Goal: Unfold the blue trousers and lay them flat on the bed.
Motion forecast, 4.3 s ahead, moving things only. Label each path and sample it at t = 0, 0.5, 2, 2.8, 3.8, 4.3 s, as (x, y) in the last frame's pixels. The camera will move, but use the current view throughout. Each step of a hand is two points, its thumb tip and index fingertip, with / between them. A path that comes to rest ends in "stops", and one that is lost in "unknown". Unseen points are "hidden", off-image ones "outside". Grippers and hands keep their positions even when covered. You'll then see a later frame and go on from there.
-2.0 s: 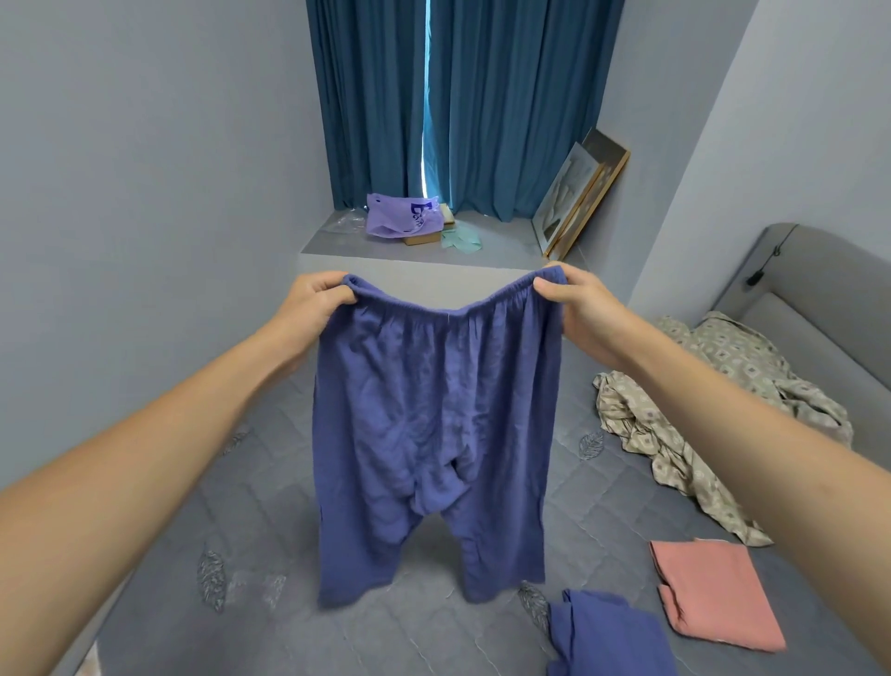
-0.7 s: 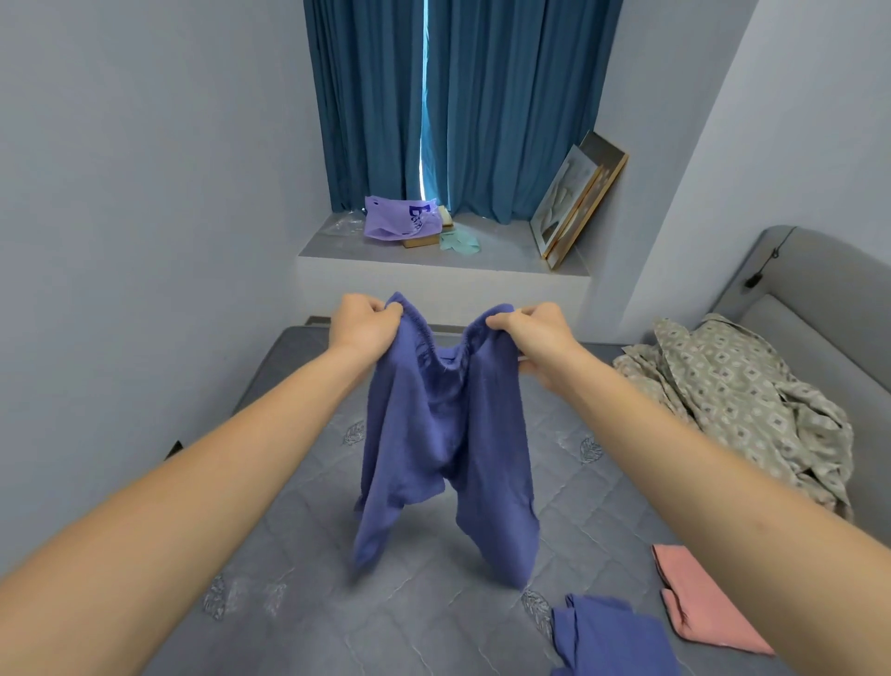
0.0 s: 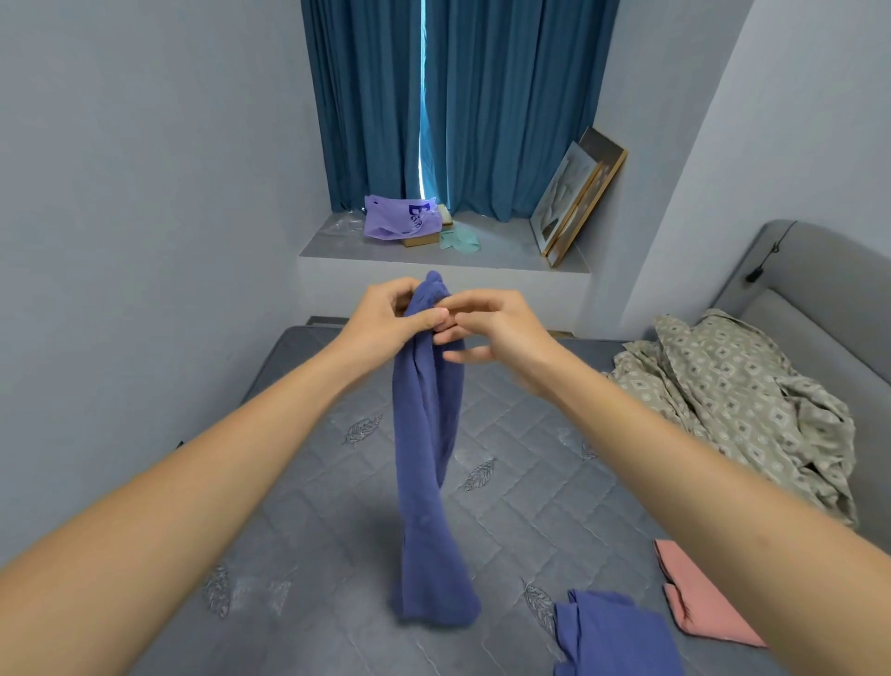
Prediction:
blue trousers: (425, 446) (429, 425) (465, 407) (469, 416) outside (411, 595)
left hand: (444, 314)/(438, 309) (431, 305)/(437, 302) (403, 274)/(421, 271) (418, 320)/(435, 324) (356, 500)/(377, 480) (395, 450)/(395, 452)
right hand: (459, 327)/(438, 317) (457, 337)/(458, 313) (480, 285)/(490, 273) (506, 335)/(508, 324) (460, 518)/(463, 506) (448, 459)/(451, 453)

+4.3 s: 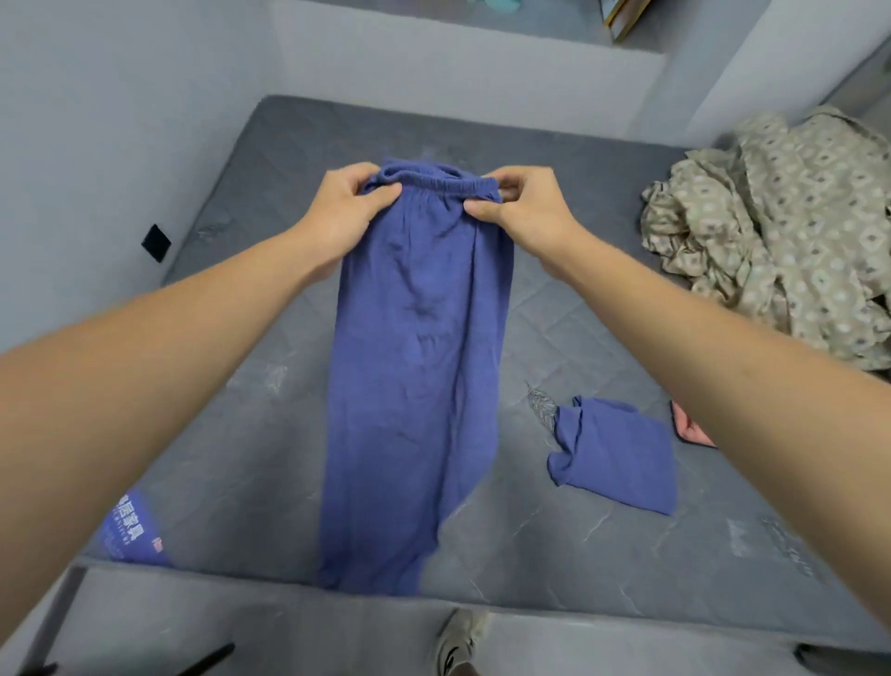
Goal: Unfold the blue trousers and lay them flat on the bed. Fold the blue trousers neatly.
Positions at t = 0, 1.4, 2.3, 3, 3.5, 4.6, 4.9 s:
blue trousers: (414, 369) (427, 389) (410, 407) (408, 426) (407, 428) (402, 440) (402, 442)
left hand: (396, 189)/(397, 195) (412, 266)/(401, 274) (384, 423)/(380, 413) (372, 518)/(358, 512) (372, 531)/(362, 536) (344, 532)/(337, 552) (363, 557)/(348, 564)
right hand: (471, 210)/(475, 205) (439, 269)/(452, 267) (433, 413)/(446, 413) (412, 520)/(424, 512) (403, 533)/(405, 532) (417, 557)/(424, 582) (395, 554)/(414, 575)

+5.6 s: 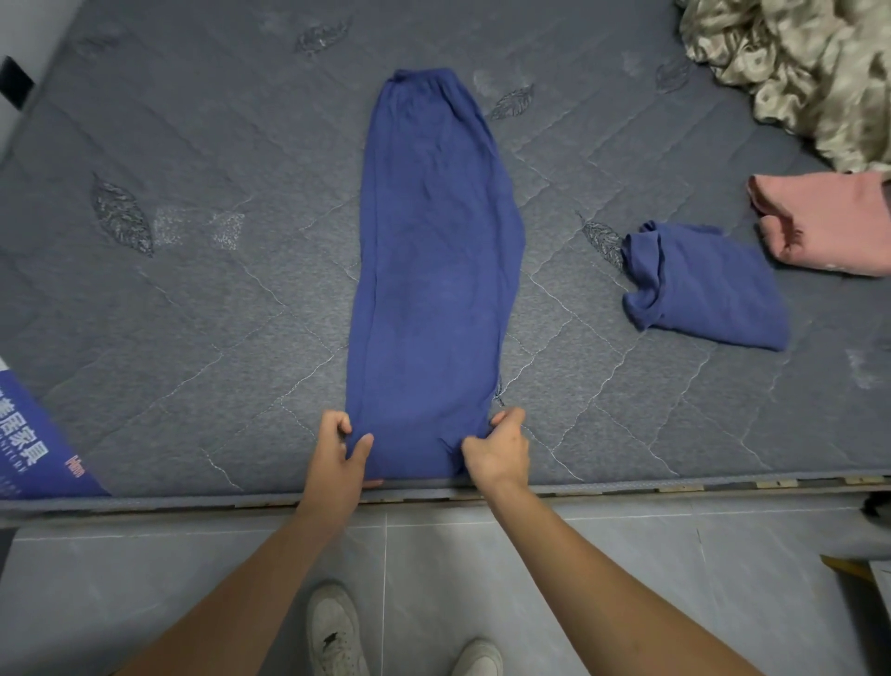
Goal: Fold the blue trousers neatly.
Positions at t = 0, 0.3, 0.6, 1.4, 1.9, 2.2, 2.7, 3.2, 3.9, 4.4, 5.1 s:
blue trousers: (436, 279) (442, 275) (454, 281) (450, 285) (484, 281) (494, 233) (447, 175) (449, 166) (440, 146) (437, 134) (435, 111)
left hand: (365, 437)/(354, 435) (370, 453)/(384, 456) (376, 471)/(391, 474) (383, 481)/(389, 476) (400, 490)/(413, 487) (420, 370)/(429, 369) (417, 269)/(419, 258) (401, 213)/(402, 209) (391, 87)/(390, 85) (422, 148)/(413, 121) (396, 221)/(366, 218)
right hand: (473, 445)/(492, 427) (503, 461)/(494, 438) (500, 471)/(497, 462) (470, 447)/(499, 435) (518, 451)/(511, 447) (522, 367)/(532, 369) (490, 276)/(478, 259) (479, 228)/(486, 227) (464, 101)/(471, 108) (440, 149)/(444, 121) (471, 223)/(489, 222)

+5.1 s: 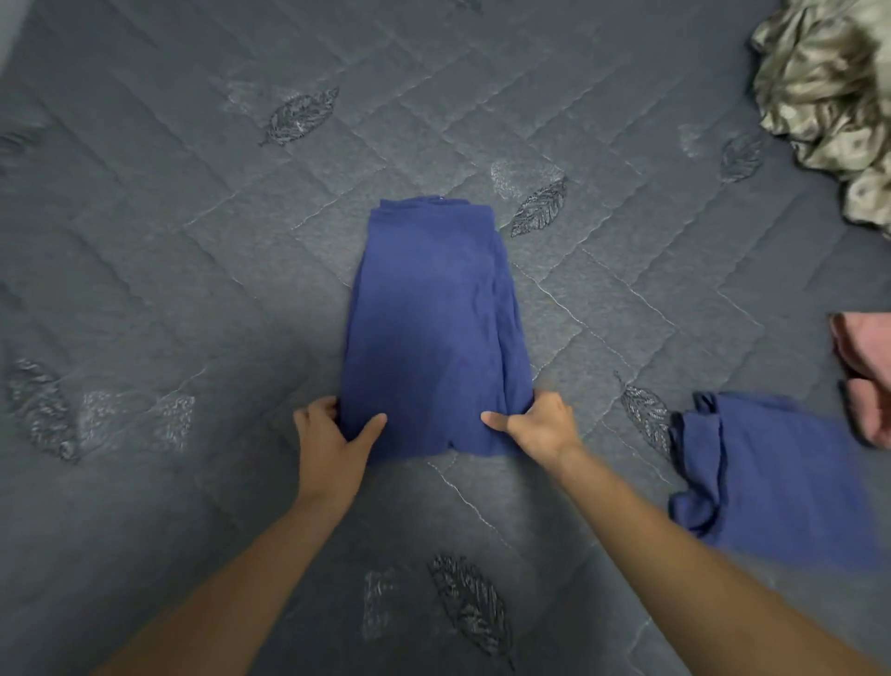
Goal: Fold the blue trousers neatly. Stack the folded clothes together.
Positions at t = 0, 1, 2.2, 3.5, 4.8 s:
blue trousers: (434, 334) (456, 414) (446, 354) (439, 336) (439, 336)
folded pink garment: (866, 376) (866, 376) (866, 376) (866, 376) outside
left hand: (385, 417)/(349, 403) (388, 493)/(389, 506) (430, 360)/(402, 301) outside outside
right hand: (481, 413)/(505, 411) (550, 483)/(565, 480) (473, 346)/(491, 303) outside outside

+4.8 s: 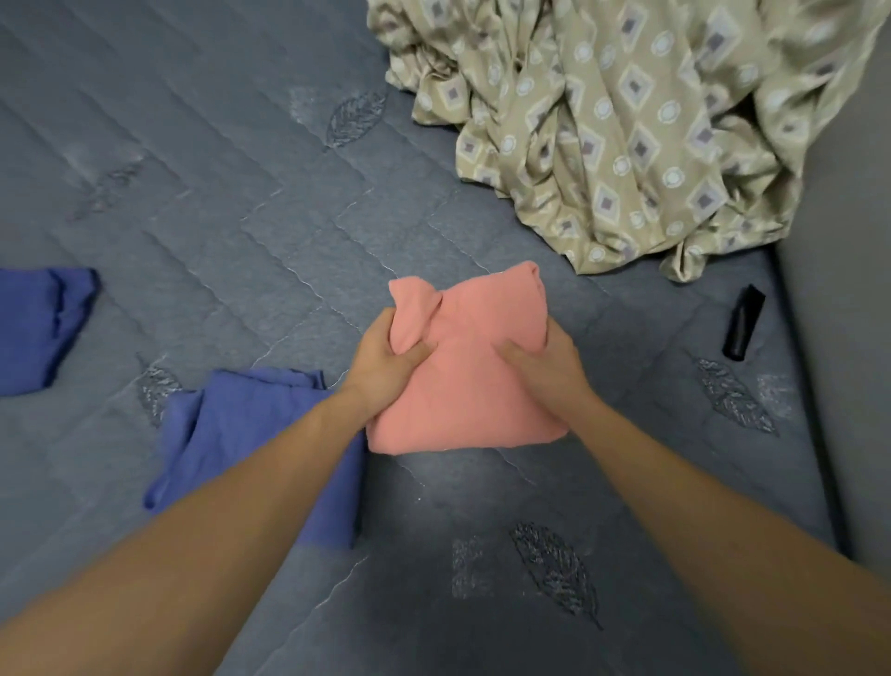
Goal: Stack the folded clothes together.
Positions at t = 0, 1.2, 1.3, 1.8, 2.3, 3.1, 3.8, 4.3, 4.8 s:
folded blue top: (258, 453) (258, 453) (258, 453) (258, 453) (265, 456) (135, 455) outside outside outside
folded pink garment: (466, 365) outside (5, 507) outside outside stops
left hand: (434, 343)/(417, 331) outside outside outside (202, 431)/(190, 420) (51, 428)/(74, 401) outside outside outside
right hand: (499, 342)/(518, 324) outside/(36, 464) outside/(58, 473) (88, 461)/(127, 439) (298, 427)/(370, 438) (166, 447)/(191, 427) outside/(22, 465) outside/(4, 450) outside/(68, 318)

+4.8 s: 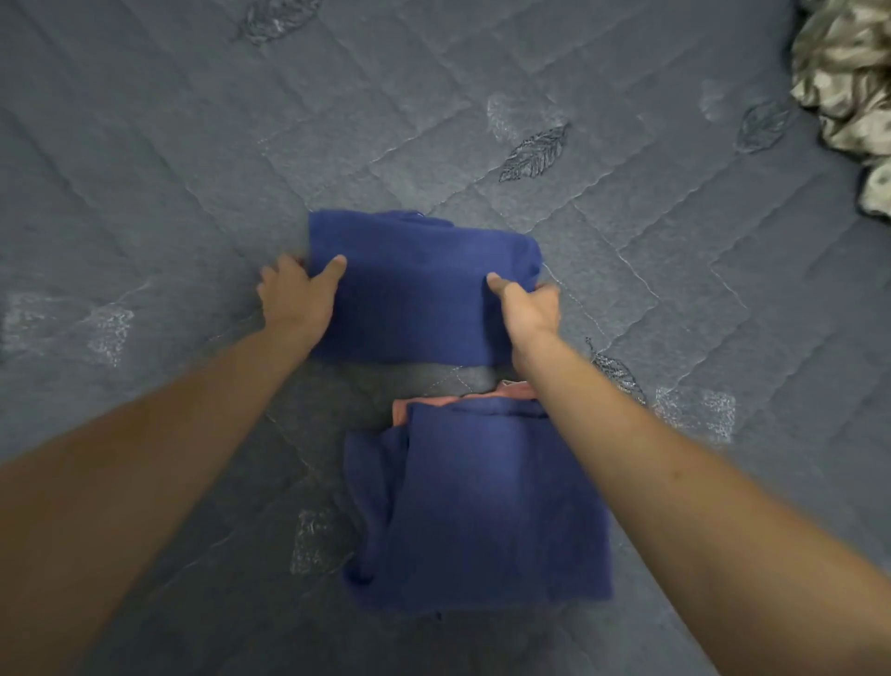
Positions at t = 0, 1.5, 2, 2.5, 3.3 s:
blue trousers: (420, 289) (503, 513) (486, 504) (167, 482) outside
folded blue top: (480, 505) (480, 505) (493, 398) (204, 345) outside
folded pink garment: (459, 399) (459, 399) (539, 380) (304, 313) outside
left hand: (341, 256)/(301, 269) (458, 508)/(408, 479) (454, 493)/(430, 472) (69, 475)/(63, 419) outside
right hand: (488, 276)/(520, 289) (570, 506)/(584, 472) (533, 498)/(541, 466) (218, 470)/(260, 419) outside

